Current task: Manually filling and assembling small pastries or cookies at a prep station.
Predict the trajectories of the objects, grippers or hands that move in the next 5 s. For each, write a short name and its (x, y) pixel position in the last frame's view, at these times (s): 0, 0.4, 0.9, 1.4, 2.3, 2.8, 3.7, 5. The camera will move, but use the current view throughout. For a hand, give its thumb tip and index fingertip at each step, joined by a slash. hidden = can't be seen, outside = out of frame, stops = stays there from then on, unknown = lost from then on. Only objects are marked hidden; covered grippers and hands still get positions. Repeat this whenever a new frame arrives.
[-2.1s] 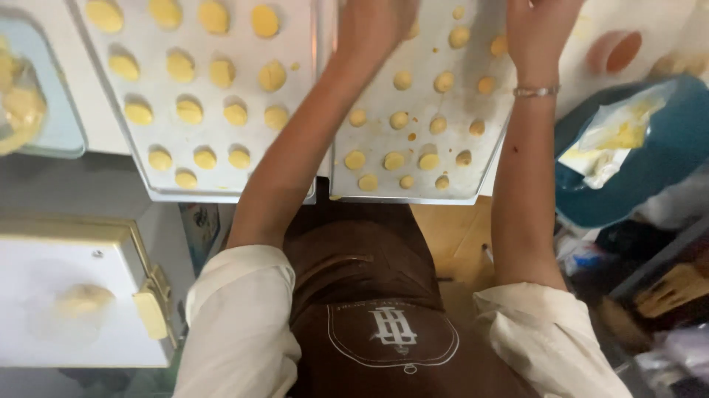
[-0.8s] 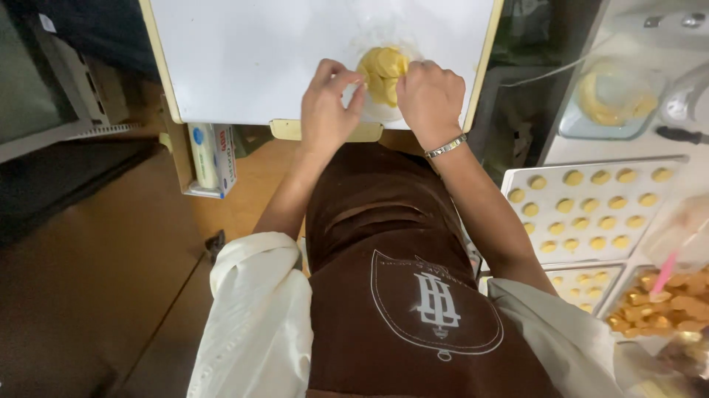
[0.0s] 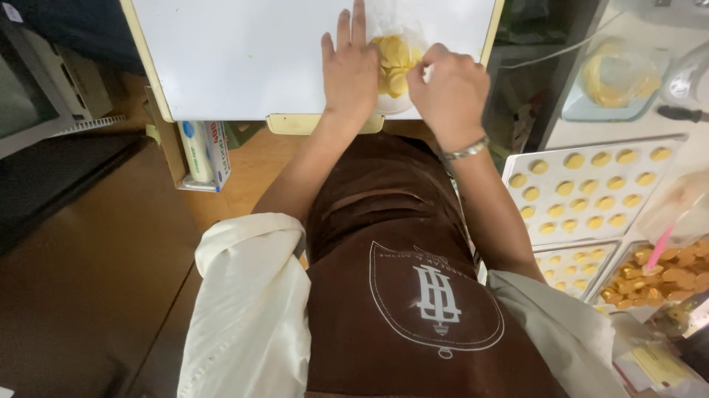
thin yellow dough disc: hidden (433, 70) (421, 87) (407, 93) (460, 135) (541, 180) (549, 176) (549, 176)
left hand: (368, 62)/(364, 60) (410, 80)/(404, 58) (414, 97)/(424, 64) (404, 102)/(403, 80) (451, 145)/(463, 122) (528, 183)/(540, 169) (536, 179)/(551, 163) (534, 176)/(542, 161)
right hand: (419, 68)/(428, 71) (441, 82)/(447, 76) (428, 101)/(432, 83) (412, 106)/(409, 79) (464, 145)/(473, 127) (541, 188)/(558, 175) (550, 187)/(557, 182) (554, 187)/(567, 179)

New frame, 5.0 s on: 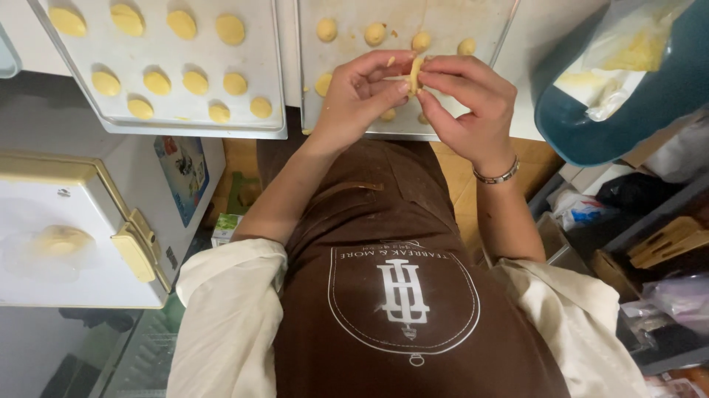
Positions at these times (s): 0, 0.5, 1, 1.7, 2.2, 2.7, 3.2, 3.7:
thin yellow dough disc: (415, 75) (419, 76) (415, 84) (405, 79) (399, 76) (380, 77) (397, 61) (413, 47)
left hand: (403, 85)/(411, 53) (409, 93)/(416, 67) (409, 95)/(411, 75) (402, 87)/(411, 65) (385, 81)/(391, 61) (372, 84)/(373, 64) (396, 68)/(394, 51) (402, 46)/(406, 38)
right hand: (422, 90)/(425, 74) (422, 92)/(428, 68) (416, 98)/(423, 71) (410, 92)/(416, 64) (412, 81)/(413, 62) (405, 72)/(400, 63) (407, 70)/(404, 57) (427, 44)/(423, 44)

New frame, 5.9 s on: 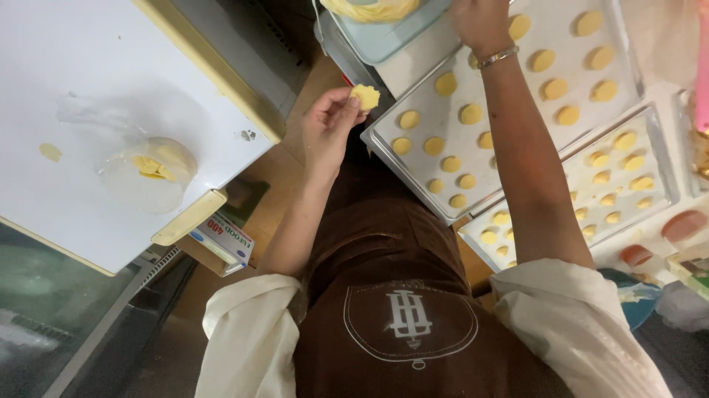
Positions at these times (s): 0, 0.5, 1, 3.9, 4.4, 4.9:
thin yellow dough disc: (364, 97) (369, 96) (394, 149) hidden hidden (393, 61)
left hand: (354, 98)/(358, 92) (358, 101)/(362, 95) (384, 156)/(389, 138) (376, 29)/(371, 34) (378, 26)/(368, 36) (384, 57)/(375, 50)

